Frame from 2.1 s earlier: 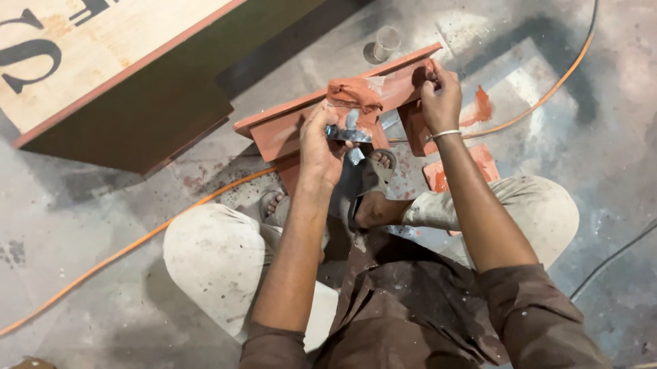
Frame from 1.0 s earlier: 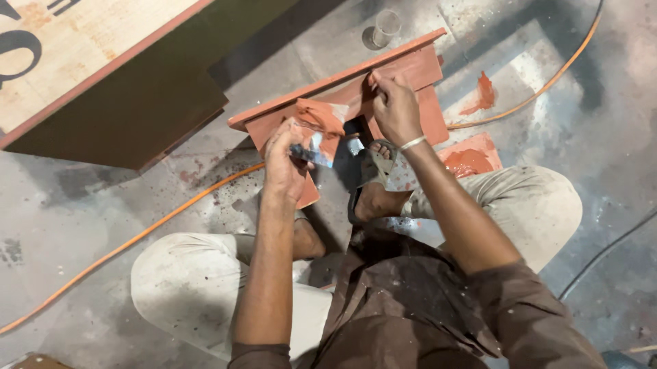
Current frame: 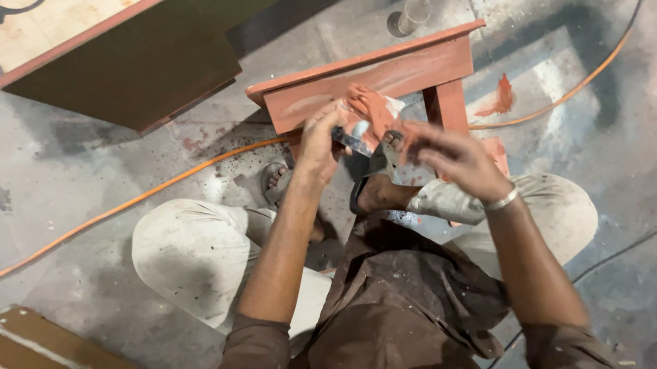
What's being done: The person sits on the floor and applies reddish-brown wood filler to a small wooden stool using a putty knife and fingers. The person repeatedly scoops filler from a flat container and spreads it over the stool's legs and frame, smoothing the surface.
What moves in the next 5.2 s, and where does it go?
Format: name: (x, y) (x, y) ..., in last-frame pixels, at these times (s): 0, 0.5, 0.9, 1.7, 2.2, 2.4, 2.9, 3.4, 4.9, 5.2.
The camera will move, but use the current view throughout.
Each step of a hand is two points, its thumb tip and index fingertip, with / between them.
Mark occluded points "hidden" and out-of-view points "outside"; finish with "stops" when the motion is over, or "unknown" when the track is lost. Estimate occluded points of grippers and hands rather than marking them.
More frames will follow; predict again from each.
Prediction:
metal putty knife: (366, 121) (347, 120) (347, 120) (371, 162) (372, 166) (375, 155) (374, 160) (369, 167) (305, 129) (345, 160)
left hand: (342, 115)/(350, 106) (325, 112)/(330, 112) (325, 116)/(330, 110) (351, 151)/(377, 134) (354, 151)/(376, 131) (353, 145)/(375, 126) (353, 148)/(372, 135) (356, 143)/(371, 138) (280, 120)/(283, 110) (323, 149)/(347, 128)
right hand: (422, 157)/(407, 127) (416, 79)/(424, 57) (448, 72)/(445, 61) (424, 145)/(380, 137) (433, 162)/(419, 127) (439, 85)/(456, 55) (410, 147)/(398, 108) (414, 169)/(383, 149) (337, 117)/(329, 71) (398, 151)/(357, 129)

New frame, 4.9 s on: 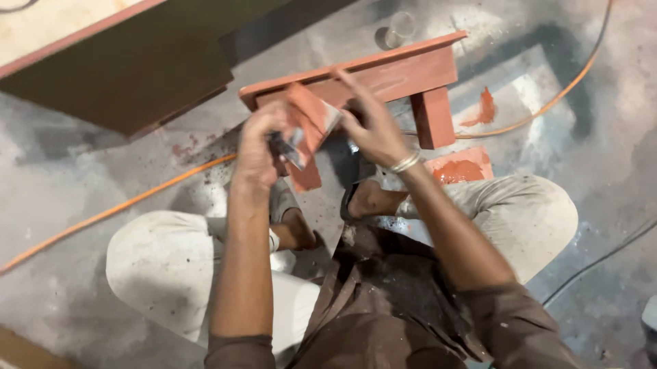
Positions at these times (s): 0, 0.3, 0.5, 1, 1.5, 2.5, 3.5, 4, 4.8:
metal putty knife: (306, 125) (344, 158) (356, 165) (353, 151) (275, 95) (190, 94) (332, 130) (346, 157) (230, 100)
left hand: (281, 115)/(285, 106) (323, 146)/(347, 126) (332, 150)/(354, 133) (347, 132)/(358, 126) (253, 103)/(254, 106) (167, 110)/(172, 101) (306, 128)/(313, 120) (321, 148)/(344, 130) (204, 107)/(208, 104)
right hand: (338, 116)/(332, 70) (397, 150)/(359, 125) (397, 175)/(378, 135) (395, 178)/(370, 148) (369, 97)/(368, 76) (242, 121)/(288, 85) (408, 110)/(355, 89) (398, 155)/(369, 127) (326, 119)/(291, 92)

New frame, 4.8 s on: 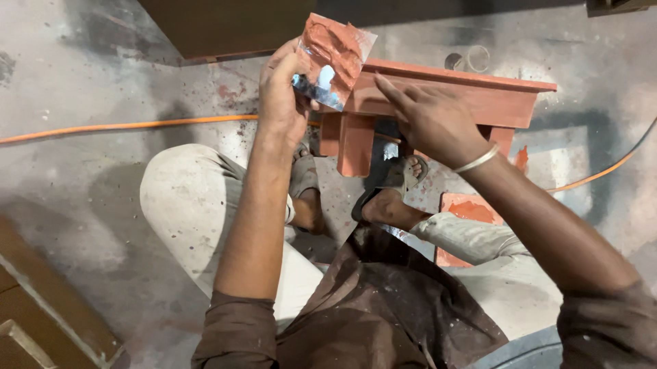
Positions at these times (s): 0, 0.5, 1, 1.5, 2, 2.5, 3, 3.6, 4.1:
metal putty knife: (332, 62) (309, 52) (314, 57) (323, 74) (421, 164) (421, 184) (316, 47) (323, 57) (383, 116)
left hand: (303, 59)/(310, 58) (283, 59)/(291, 46) (288, 63)/(294, 52) (298, 69)/(307, 65) (401, 140)/(412, 133) (402, 161)/(434, 149) (292, 59)/(302, 27) (295, 65)/(306, 33) (364, 106)/(375, 96)
right hand: (403, 114)/(381, 76) (405, 103)/(380, 69) (365, 100)/(344, 66) (474, 110)/(460, 84) (516, 158)/(511, 120) (484, 211)/(467, 167) (380, 120)/(359, 89) (377, 102)/(364, 67) (530, 120)/(525, 93)

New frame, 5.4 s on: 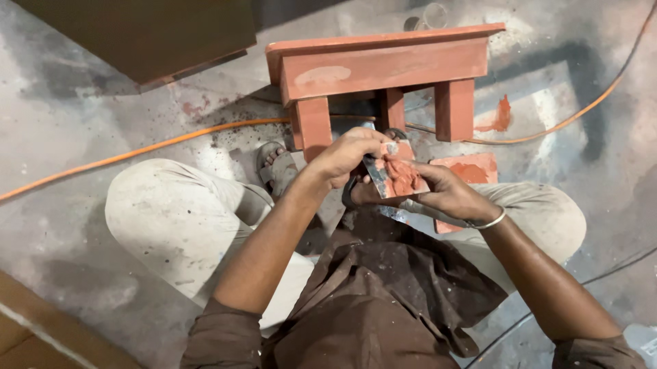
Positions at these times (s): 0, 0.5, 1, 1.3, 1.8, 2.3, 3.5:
metal putty knife: (395, 171) (480, 134) (540, 198) (479, 214) (482, 234) (485, 256) (457, 229)
left hand: (385, 148)/(393, 153) (450, 122)/(452, 131) (523, 180)/(531, 180) (473, 197)/(475, 201) (473, 217)/(478, 221) (412, 196)/(415, 197) (468, 125)/(443, 102)
right hand: (412, 200)/(395, 166) (555, 247)/(527, 203) unknown

